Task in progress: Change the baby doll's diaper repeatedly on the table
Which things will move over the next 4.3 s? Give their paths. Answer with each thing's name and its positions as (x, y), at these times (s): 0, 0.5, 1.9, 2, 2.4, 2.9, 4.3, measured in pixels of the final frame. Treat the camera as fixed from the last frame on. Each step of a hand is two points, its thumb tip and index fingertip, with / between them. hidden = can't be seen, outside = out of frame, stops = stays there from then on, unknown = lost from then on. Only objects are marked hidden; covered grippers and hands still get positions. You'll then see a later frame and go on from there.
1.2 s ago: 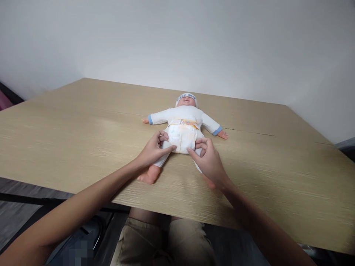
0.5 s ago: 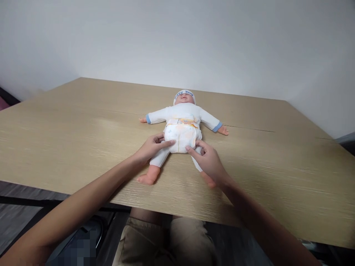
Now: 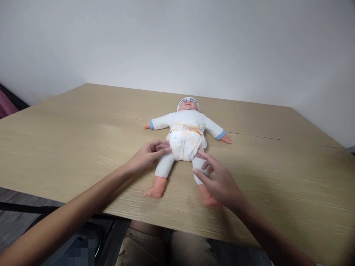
baby doll in white outfit: (186, 126) (187, 126) outside outside outside outside outside
white diaper with orange print: (185, 143) (186, 142) outside outside outside outside outside
left hand: (171, 148)/(173, 145) (170, 125)/(167, 117) (83, 261)/(74, 247) (83, 263)/(75, 248) (83, 262)/(73, 250) outside outside
right hand: (197, 167)/(196, 153) (206, 127)/(210, 118) (195, 257)/(186, 234) (196, 256)/(186, 233) (196, 258)/(187, 232) (196, 253)/(187, 230) (198, 253)/(189, 232)

